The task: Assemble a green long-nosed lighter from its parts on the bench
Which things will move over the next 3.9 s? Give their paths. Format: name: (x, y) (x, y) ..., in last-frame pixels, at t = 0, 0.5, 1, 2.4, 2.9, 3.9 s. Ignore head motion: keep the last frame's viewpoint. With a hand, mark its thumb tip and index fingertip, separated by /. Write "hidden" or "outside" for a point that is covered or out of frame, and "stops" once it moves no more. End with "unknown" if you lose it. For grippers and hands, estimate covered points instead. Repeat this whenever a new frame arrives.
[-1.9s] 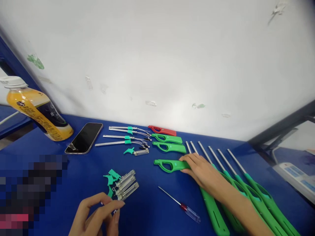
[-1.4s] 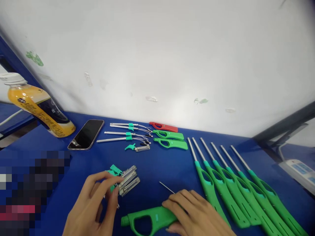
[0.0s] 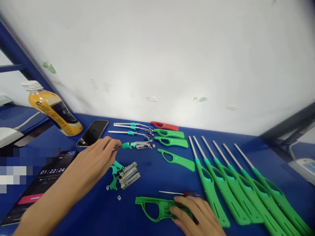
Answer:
metal nozzle tube with teal collar and wires: (122, 146) (124, 174) (126, 214) (123, 213) stops

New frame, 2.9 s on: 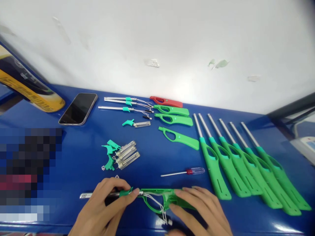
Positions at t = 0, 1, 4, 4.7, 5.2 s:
teal plastic trigger: (109, 164) (109, 164) (161, 202) (160, 201) (159, 200)
left hand: (125, 199)/(139, 191) (120, 201)/(130, 191) (141, 198)/(155, 199) unknown
right hand: (170, 229)/(170, 207) (178, 204)/(173, 203) (182, 201)/(176, 204) (182, 203)/(176, 210) (179, 203)/(173, 205)

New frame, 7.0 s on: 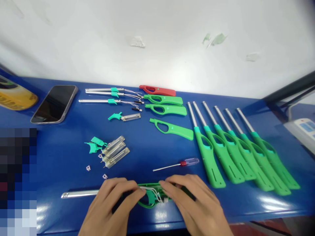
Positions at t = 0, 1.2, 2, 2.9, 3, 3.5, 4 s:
left hand: (124, 193)/(143, 191) (123, 197)/(144, 192) (128, 194)/(144, 186) (137, 205)/(149, 203) (137, 206)/(149, 202) (138, 200)/(148, 192) (110, 197)/(124, 191)
right hand: (175, 191)/(161, 184) (172, 199)/(166, 198) (176, 205)/(167, 197) (173, 196)/(165, 196) (170, 196)/(164, 197) (170, 200)/(165, 195) (168, 198)/(163, 194)

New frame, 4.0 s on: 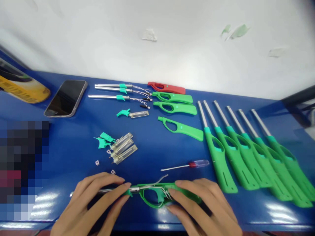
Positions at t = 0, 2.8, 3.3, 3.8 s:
clear fuel tank: (126, 154) hidden hidden (191, 191)

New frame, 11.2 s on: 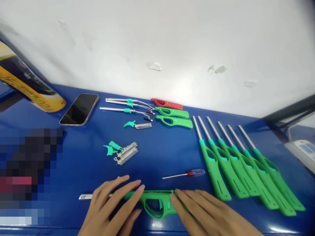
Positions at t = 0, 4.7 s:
green lighter casing half (inner tray): (166, 204) (145, 195)
green lighter casing half (cover): (166, 201) (145, 191)
metal nozzle tube with teal collar and wires: (121, 195) (102, 203)
teal plastic trigger: (161, 205) (137, 191)
left hand: (127, 202)/(145, 190) (106, 183)/(113, 169)

